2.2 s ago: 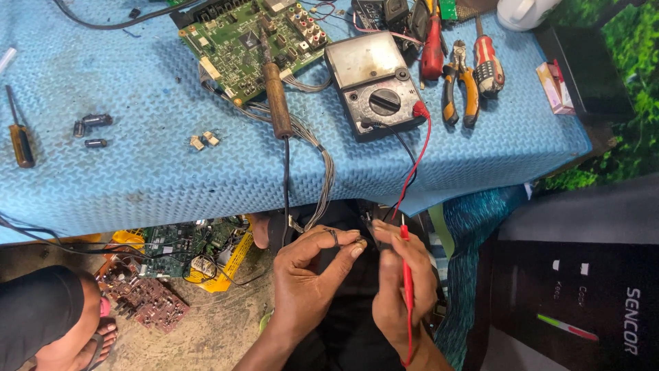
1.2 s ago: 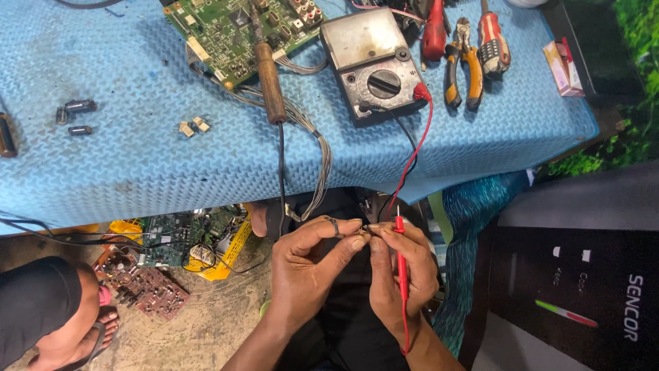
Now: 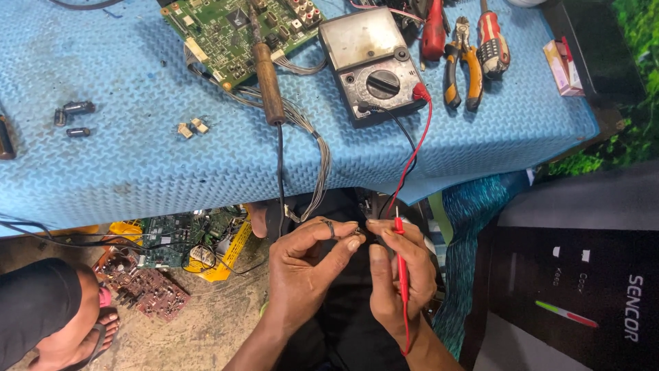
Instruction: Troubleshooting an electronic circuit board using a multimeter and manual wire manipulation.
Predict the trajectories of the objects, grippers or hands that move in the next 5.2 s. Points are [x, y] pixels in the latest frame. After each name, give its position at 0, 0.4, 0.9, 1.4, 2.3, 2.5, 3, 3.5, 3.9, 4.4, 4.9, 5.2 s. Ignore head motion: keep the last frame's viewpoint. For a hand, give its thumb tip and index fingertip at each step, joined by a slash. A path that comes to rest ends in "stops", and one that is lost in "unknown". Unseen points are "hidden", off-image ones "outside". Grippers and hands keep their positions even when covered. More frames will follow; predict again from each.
red multimeter probe: [402, 258] [398, 272] [386, 273] [387, 271] [395, 269] [412, 256] [442, 265] [478, 272] [393, 267] [346, 270] [360, 263] [360, 260]
small dark electronic component: [359, 232] [357, 231] [356, 232] [357, 231] [357, 231] [353, 229] [339, 221] [339, 219] [339, 218] [356, 230] [365, 239] [359, 239]
left hand: [357, 243]/[356, 230] [354, 239]/[353, 228] [354, 239]/[351, 228] [356, 240]/[353, 229] [354, 240]/[354, 230] [350, 238]/[350, 227] [335, 230]/[335, 218] [335, 228]/[335, 216] [335, 228]/[335, 217] [352, 240]/[350, 229] [360, 245]/[360, 238] [356, 245]/[355, 239]
right hand: [379, 250]/[382, 236] [395, 277]/[393, 252] [376, 270]/[376, 255] [376, 265]/[373, 251] [383, 260]/[386, 247] [389, 243]/[395, 237] [438, 242]/[428, 237] [475, 281]/[471, 262] [395, 269]/[386, 258] [360, 268]/[350, 264] [362, 266]/[359, 256] [368, 266]/[366, 257]

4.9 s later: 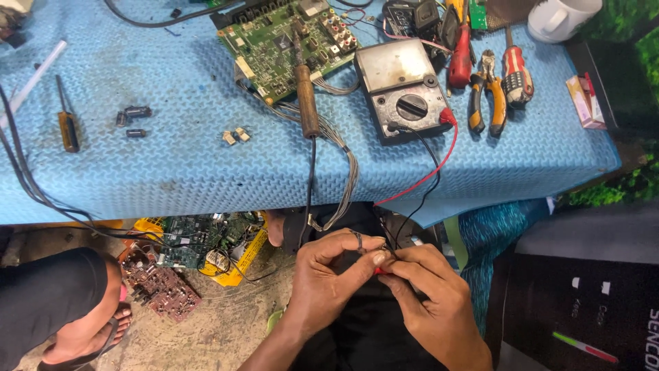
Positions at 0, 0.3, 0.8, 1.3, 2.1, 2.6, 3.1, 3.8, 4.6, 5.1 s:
red multimeter probe: [380, 271] [380, 268] [390, 261] [408, 255] [410, 255] [409, 255] [412, 255] [402, 249] [387, 253] [385, 255]
small dark electronic component: [386, 248] [381, 248] [377, 243] [378, 240] [398, 269] [397, 267] [398, 266] [389, 252] [380, 250] hidden
black multimeter probe: hidden hidden hidden [416, 246] [441, 234] [436, 233] [439, 233] [423, 235] hidden hidden
left hand: [381, 254]/[381, 247] [378, 253]/[377, 247] [375, 252]/[372, 242] [376, 247]/[376, 240] [403, 273]/[397, 269] [404, 274]/[400, 265] [399, 271]/[398, 265] [384, 260]/[385, 245] [377, 259]/[381, 244] [382, 259]/[389, 251]
right hand: [381, 274]/[379, 264] [387, 276]/[386, 266] [394, 269]/[396, 257] [404, 267]/[410, 255] [404, 271]/[414, 256] [400, 267]/[415, 256] [398, 270]/[416, 258] [397, 256]/[404, 251] [383, 262]/[392, 253] [380, 265]/[390, 255]

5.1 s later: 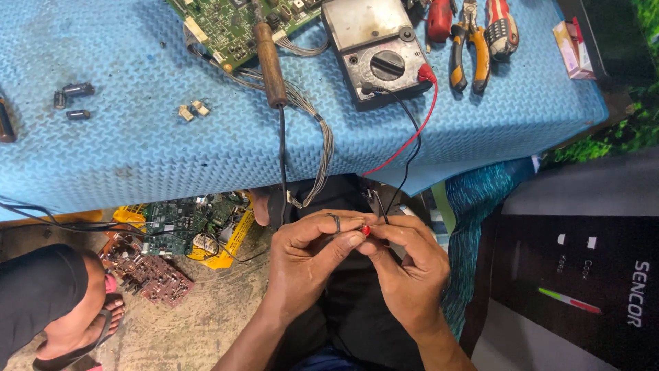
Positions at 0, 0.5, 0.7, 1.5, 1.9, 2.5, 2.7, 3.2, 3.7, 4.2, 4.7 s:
small dark electronic component: hidden hidden hidden hidden [361, 224] [366, 227] [366, 227] [366, 229] [369, 232] [373, 235] [375, 241]
left hand: [360, 235]/[367, 226] [362, 233]/[368, 235] [363, 235]/[369, 238] [359, 233]/[365, 233] [354, 225]/[361, 230] [356, 226]/[363, 235] [357, 229]/[364, 235] [358, 229]/[365, 237] [360, 232]/[366, 240] [362, 236]/[369, 243] [363, 240]/[373, 247]
right hand: [361, 241]/[371, 229] [358, 238]/[366, 227] [359, 238]/[364, 228] [365, 239]/[370, 228] [378, 258]/[382, 237] [381, 255]/[380, 242] [381, 254]/[380, 241] [378, 255]/[377, 242] [375, 257]/[377, 243] [392, 251]/[390, 239] [392, 246]/[386, 235]

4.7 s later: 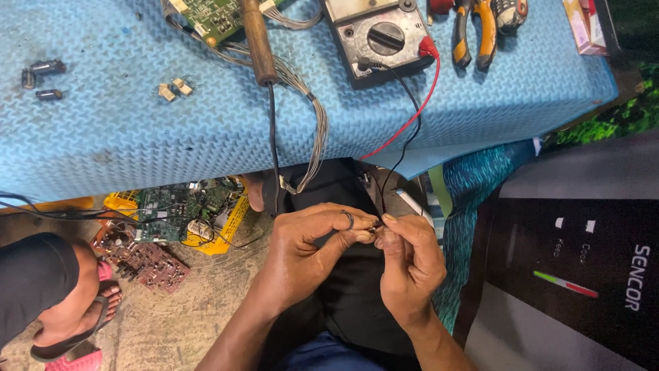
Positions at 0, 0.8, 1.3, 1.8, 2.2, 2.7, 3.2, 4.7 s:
right hand: [391, 233]/[384, 223] [395, 229]/[386, 225] [400, 227]/[390, 226] stops

